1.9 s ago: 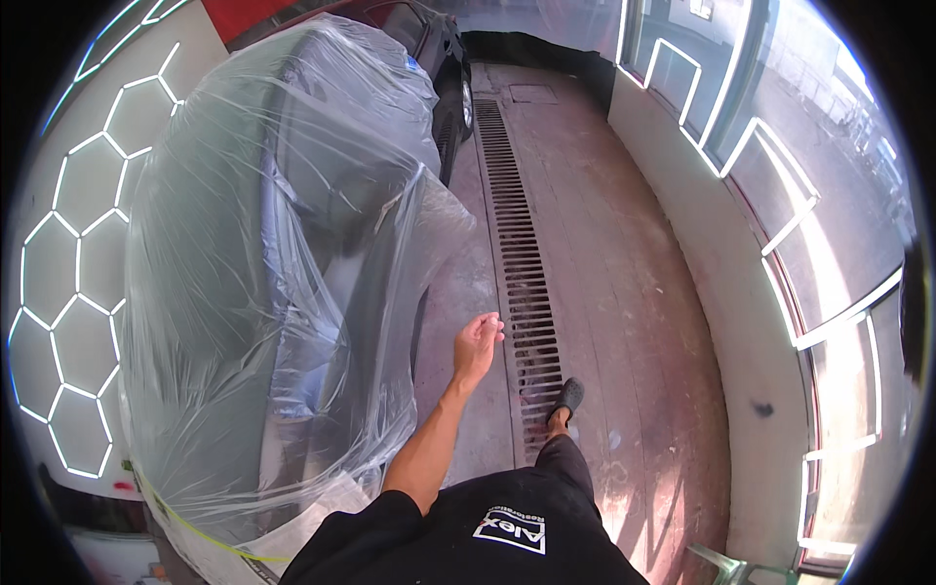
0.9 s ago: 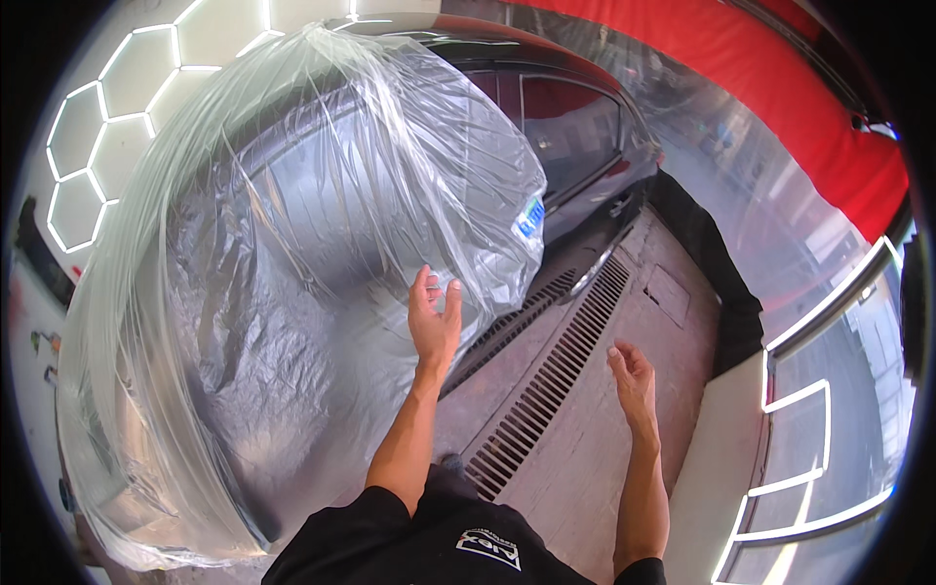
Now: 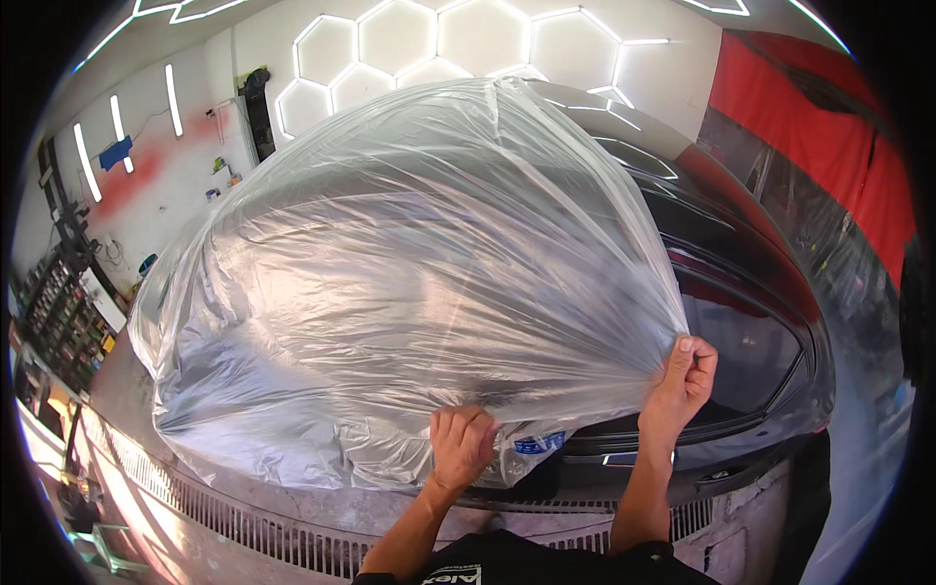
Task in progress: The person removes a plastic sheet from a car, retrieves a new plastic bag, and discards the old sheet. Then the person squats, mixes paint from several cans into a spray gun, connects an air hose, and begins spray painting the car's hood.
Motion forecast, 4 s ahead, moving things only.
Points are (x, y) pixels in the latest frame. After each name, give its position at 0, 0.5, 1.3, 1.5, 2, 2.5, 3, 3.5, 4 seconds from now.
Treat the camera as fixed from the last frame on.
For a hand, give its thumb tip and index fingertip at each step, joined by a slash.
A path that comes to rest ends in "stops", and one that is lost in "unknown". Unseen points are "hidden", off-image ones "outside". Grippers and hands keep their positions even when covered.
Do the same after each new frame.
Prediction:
large clear plastic car cover: (409, 292) (471, 319) (451, 317) (517, 351) (544, 379) (496, 424) (444, 398) (396, 327) (344, 346)
left hand: (498, 422)/(493, 417) (531, 501)/(527, 499) (423, 508)/(419, 489) (440, 541)/(433, 532) outside/(420, 571) (498, 552)/(501, 552) (540, 533)/(541, 535) (468, 571)/(469, 573) (382, 578)/(390, 578)
right hand: (688, 341)/(683, 345) (670, 458)/(655, 462) (686, 356)/(622, 350) (675, 200)/(658, 210) (743, 303)/(718, 310) (657, 406)/(642, 408) (657, 429)/(652, 421) (649, 440)/(651, 439) (532, 528)/(537, 524)

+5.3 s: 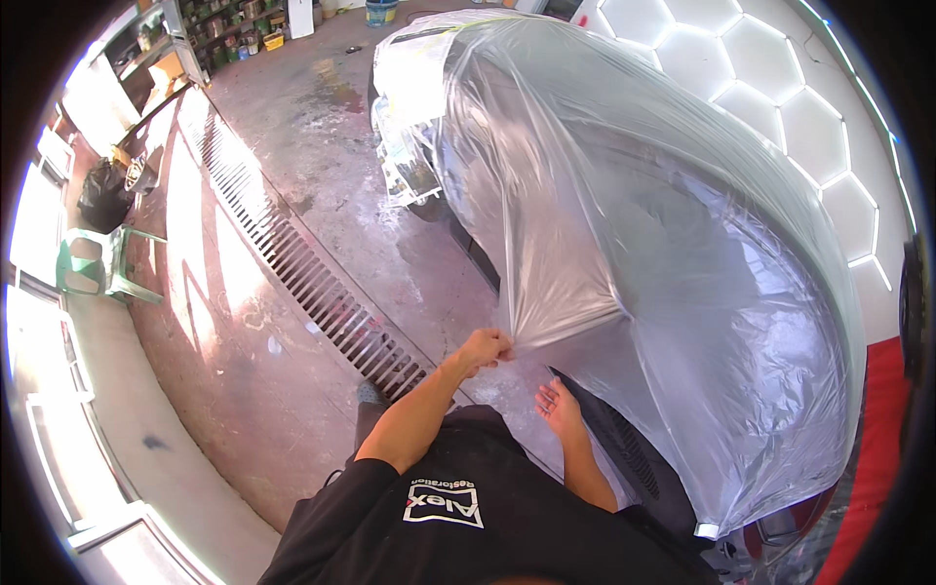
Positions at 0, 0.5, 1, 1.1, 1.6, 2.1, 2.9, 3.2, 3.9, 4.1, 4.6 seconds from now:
large clear plastic car cover: (658, 263) outside stops
left hand: (511, 339)/(509, 345) (379, 290)/(378, 298) (233, 292)/(234, 307) (238, 274)/(241, 287) (225, 151)/(227, 163) (222, 103)/(219, 117) (205, 78)/(206, 89) (212, 79)/(212, 88) (226, 53)/(225, 62) (233, 32)/(232, 39) outside
right hand: (557, 378)/(547, 380) (453, 389)/(454, 396) (393, 129)/(394, 141) (372, 109)/(375, 122) (356, 148)/(358, 152) (303, 66)/(304, 69) (261, 44)/(262, 58) (261, 47)/(268, 54) (262, 30)/(267, 35) (271, 19)/(274, 24) (315, 4)/(318, 9)

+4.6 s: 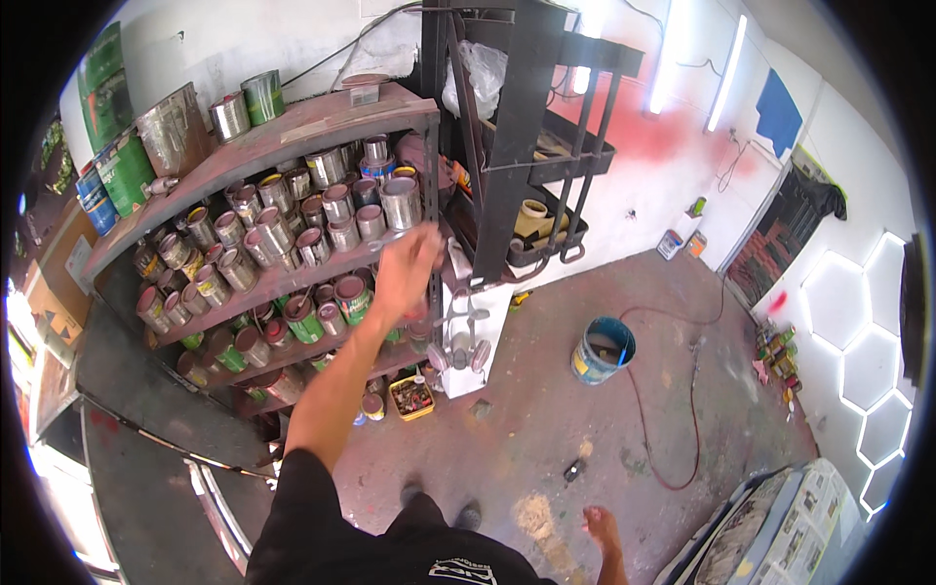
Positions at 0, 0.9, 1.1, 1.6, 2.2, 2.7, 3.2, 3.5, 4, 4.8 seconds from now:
crumpled white translucent plastic bag: (475, 76) (473, 96) (489, 69) (399, 120) (544, 498) (517, 531) outside outside outside hidden
left hand: (438, 240)/(436, 232) (508, 119)/(504, 117) (509, 83)/(499, 84) (316, 178)/(327, 155) (507, 357)/(507, 366) (575, 417)/(584, 440) (666, 380)/(672, 389) (690, 451)/(687, 435) outside unknown
right hand: (585, 512)/(585, 514) (565, 490)/(573, 491) (556, 502)/(563, 501) (528, 420)/(535, 406) (565, 579)/(574, 576) outside outside unknown

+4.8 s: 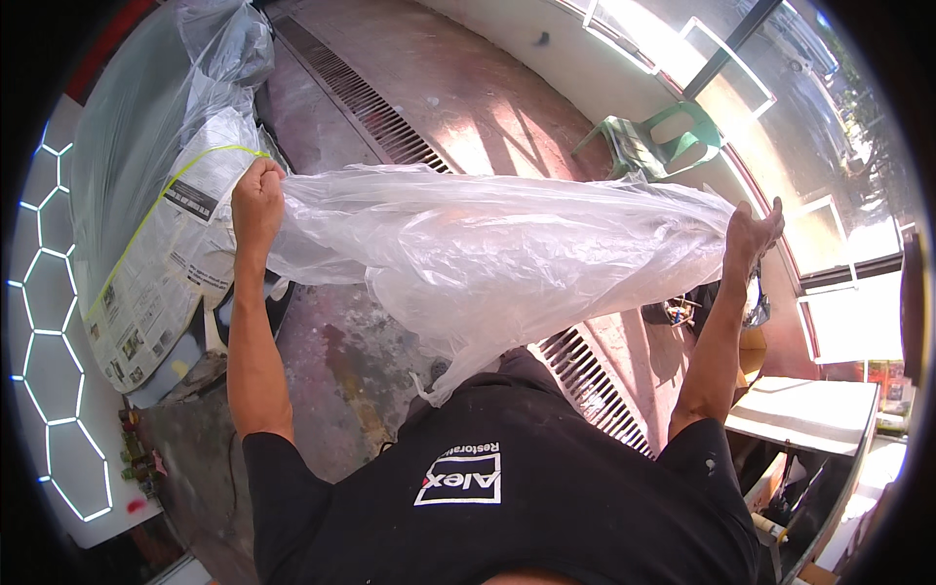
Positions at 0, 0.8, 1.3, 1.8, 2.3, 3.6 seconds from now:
crumpled white translucent plastic bag: (497, 249) (564, 121) (545, 49) (534, 13) outside (455, 19)
left hand: (271, 170)/(283, 171) (384, 98)/(373, 89) (254, 29)/(247, 28) outside outside outside/(331, 5)
right hand: (747, 209)/(772, 202) (632, 83)/(631, 90) (705, 90)/(702, 77) (698, 72)/(722, 75) outside (567, 15)/(566, 19)

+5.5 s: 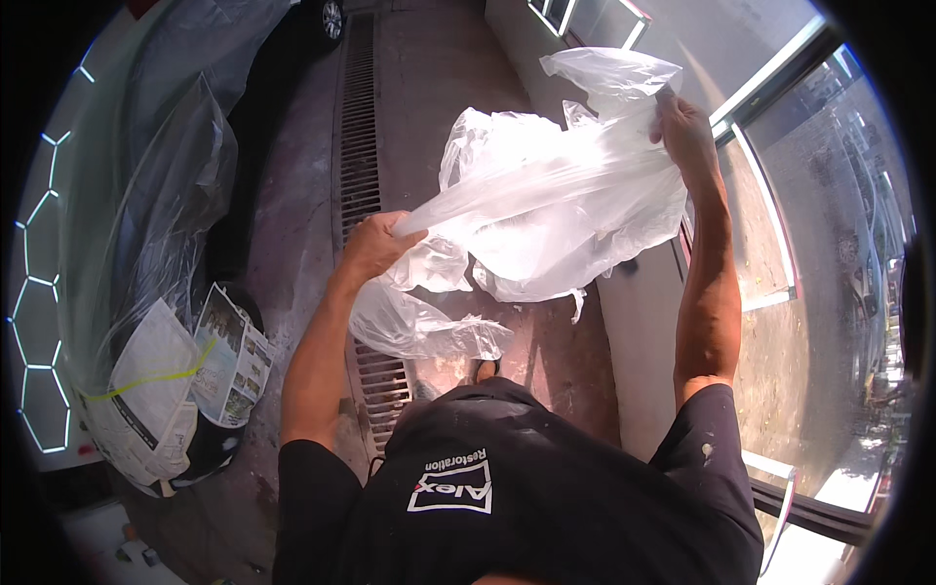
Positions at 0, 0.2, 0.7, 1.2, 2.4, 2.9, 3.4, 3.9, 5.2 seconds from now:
crumpled white translucent plastic bag: (541, 205) (497, 165) (544, 125) (501, 162) (348, 251) (262, 216) (389, 163) (391, 173) (442, 309)
left hand: (430, 234)/(421, 227) (270, 139)/(270, 124) (179, 203)/(180, 200) (362, 97)/(353, 34) (271, 206)/(185, 153) (91, 158)/(109, 140) (61, 272)/(61, 256) (346, 107)/(281, 29) (384, 361)/(392, 362)
right hand: (653, 75)/(647, 122) (695, 76)/(682, 110) (718, 65)/(697, 80) (417, 207)/(464, 165) (278, 54)/(281, 48) (402, 206)/(416, 168) (636, 60)/(629, 46) outside (591, 282)/(588, 269)

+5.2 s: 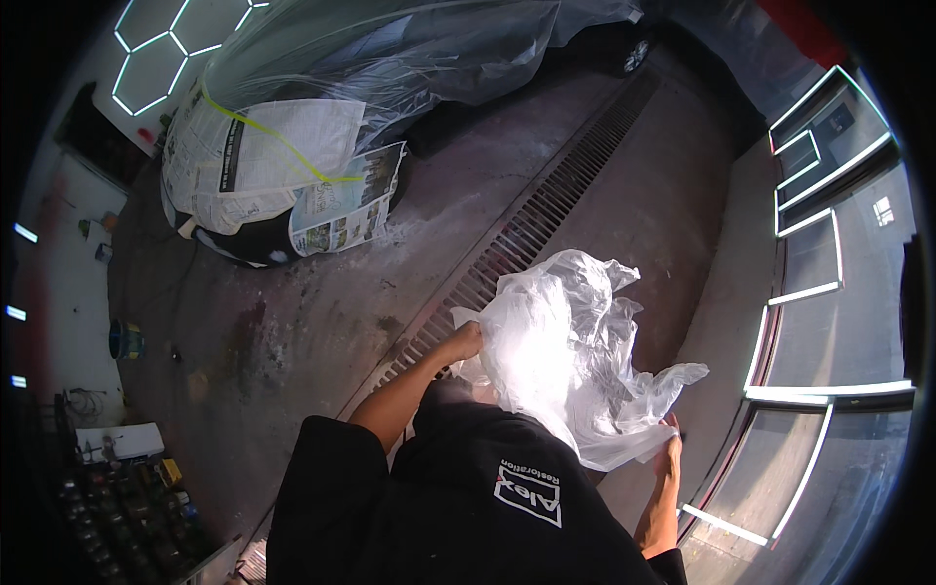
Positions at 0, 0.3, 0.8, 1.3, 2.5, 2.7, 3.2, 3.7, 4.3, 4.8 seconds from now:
crumpled white translucent plastic bag: (570, 351) (546, 369) (456, 423) (358, 486) (238, 562) outside outside outside outside outside
left hand: (499, 343)/(501, 349) (584, 376)/(602, 387) (378, 481)/(391, 457) (321, 517)/(332, 493) outside/(259, 575) outside outside outside outside outside
right hand: (669, 428)/(670, 418) (575, 384)/(582, 353) (433, 438)/(421, 408) (391, 511)/(385, 492) (242, 568)/(254, 571) (229, 569)/(243, 555) outside outside outside outside

